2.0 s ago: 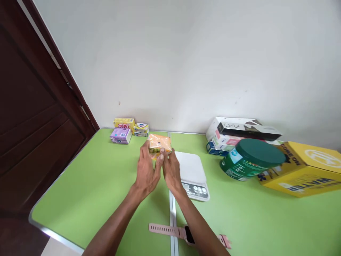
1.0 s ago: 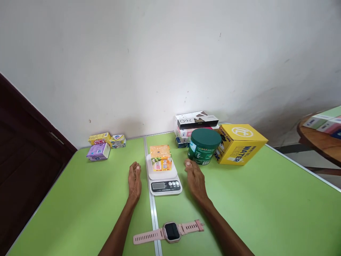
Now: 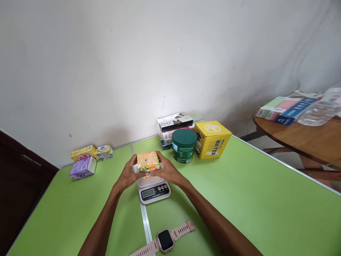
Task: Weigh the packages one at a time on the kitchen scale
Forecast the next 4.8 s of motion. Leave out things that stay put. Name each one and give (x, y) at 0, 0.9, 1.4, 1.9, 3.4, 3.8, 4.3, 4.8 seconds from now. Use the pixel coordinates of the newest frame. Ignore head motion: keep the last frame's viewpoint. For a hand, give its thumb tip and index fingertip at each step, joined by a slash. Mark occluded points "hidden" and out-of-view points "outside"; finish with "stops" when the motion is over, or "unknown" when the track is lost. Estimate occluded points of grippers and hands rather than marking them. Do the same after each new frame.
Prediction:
orange tissue pack: (149, 163) (231, 164) (226, 157) hidden (224, 155) stops
purple and white tissue pack: (83, 168) (83, 168) (83, 168) (83, 168) (135, 171) (146, 164) stops
left hand: (151, 171)/(146, 158) (233, 177)/(220, 157) (200, 193)/(190, 174) (95, 180)/(73, 183) (136, 189)/(113, 171) (148, 179)/(137, 164) (120, 177)/(119, 171) (123, 178)/(116, 171)
right hand: (150, 171)/(149, 157) (225, 175)/(235, 165) (210, 163)/(216, 157) (141, 188)/(142, 174) (141, 182)/(142, 166) (150, 176)/(153, 159) (171, 163)/(165, 157) (166, 166)/(162, 158)

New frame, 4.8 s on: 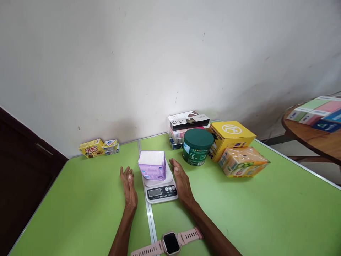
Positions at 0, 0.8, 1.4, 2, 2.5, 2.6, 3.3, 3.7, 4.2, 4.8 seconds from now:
purple and white tissue pack: (152, 165) (208, 167) (213, 163) (216, 162) stops
white and yellow soap box: (111, 147) (111, 147) (111, 147) (111, 147) (111, 148) (112, 148) (110, 163) (122, 171) (153, 168) (154, 167)
left hand: (129, 175)/(122, 167) (224, 196)/(195, 165) (220, 184)/(202, 166) (127, 172)/(126, 166) (111, 157)/(104, 152) (112, 156)/(104, 151) (110, 171)/(104, 169) (119, 185)/(113, 176) (149, 183)/(143, 171) (135, 179)/(132, 173)
right hand: (175, 167)/(170, 158) (218, 181)/(226, 164) (217, 184)/(218, 176) (150, 182)/(152, 180) (111, 154)/(117, 142) (110, 152)/(116, 142) (113, 171)/(116, 163) (126, 181)/(129, 169) (157, 178)/(158, 162) (180, 170)/(175, 164)

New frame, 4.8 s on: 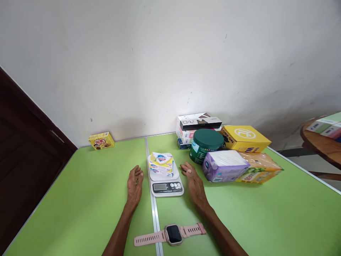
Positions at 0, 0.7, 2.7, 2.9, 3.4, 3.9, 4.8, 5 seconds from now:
white and yellow soap box: (161, 163) (161, 162) hidden hidden hidden (277, 195) stops
yellow snack box with red lettering: (101, 141) (101, 141) (101, 141) (101, 141) (104, 142) (103, 165) (162, 162) (162, 162)
left hand: (142, 172)/(139, 167) (149, 172)/(144, 161) (107, 157)/(97, 154) (105, 153)/(93, 151) (103, 151)/(96, 146) (100, 175)/(93, 169) (145, 175)/(137, 165) (139, 172)/(136, 166)
right hand: (188, 168)/(183, 162) (163, 171)/(165, 150) (134, 170)/(136, 164) (114, 161)/(119, 153) (111, 152)/(115, 140) unknown

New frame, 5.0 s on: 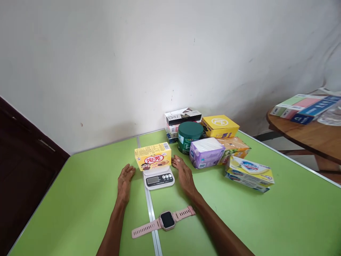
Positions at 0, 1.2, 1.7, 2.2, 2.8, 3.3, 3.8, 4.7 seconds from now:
white and yellow soap box: (249, 174) (249, 174) (249, 174) (249, 174) (264, 172) (286, 193) (224, 177) (151, 159)
yellow snack box with red lettering: (153, 157) (200, 175) (208, 173) (218, 168) stops
left hand: (133, 169)/(129, 164) (196, 207)/(177, 175) (201, 201)/(186, 174) (215, 200)/(196, 168) (247, 222)/(243, 198) (246, 224)/(242, 204) (217, 230)/(195, 189) (135, 164)/(135, 159)
right hand: (178, 158)/(172, 155) (220, 184)/(224, 167) (231, 192)/(238, 178) (233, 184)/(242, 172) (266, 179)/(280, 160) (288, 202)/(294, 190) unknown

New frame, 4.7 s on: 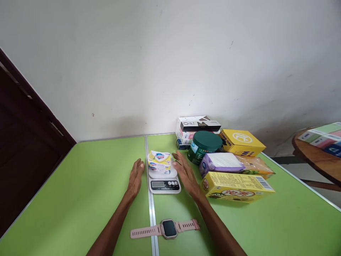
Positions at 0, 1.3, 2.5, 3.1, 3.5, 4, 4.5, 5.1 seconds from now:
white and yellow soap box: (160, 162) (160, 161) (121, 140) stops
yellow snack box with red lettering: (237, 187) (237, 187) (237, 187) (237, 187) (237, 187) (225, 183) (174, 160) (162, 160)
left hand: (143, 164)/(141, 159) (154, 171)/(152, 152) (122, 148)/(116, 142) (117, 146)/(112, 142) (119, 150)/(114, 148) unknown
right hand: (171, 163)/(173, 151) (163, 170)/(163, 153) (125, 144)/(123, 134) (127, 177)/(125, 161) (293, 201)/(300, 193) (261, 203)/(253, 192) (191, 177)/(192, 163) (192, 165)/(185, 162)

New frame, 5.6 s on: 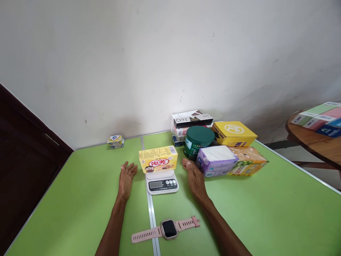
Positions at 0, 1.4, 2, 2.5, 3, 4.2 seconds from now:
purple and white tissue pack: (217, 161) (217, 161) (217, 161) (217, 161) (217, 161) (213, 173)
yellow snack box with red lettering: (158, 160) (91, 163) (98, 147) stops
left hand: (121, 165)/(128, 161) (104, 167)/(79, 169) (103, 154)/(88, 153) (100, 154)/(86, 153) (142, 172)/(134, 162) (208, 187)/(194, 163)
right hand: (188, 162)/(180, 159) (97, 163)/(105, 154) (123, 194)/(119, 183) (200, 187)/(202, 176) (268, 172)/(251, 167) (232, 185)/(219, 179)

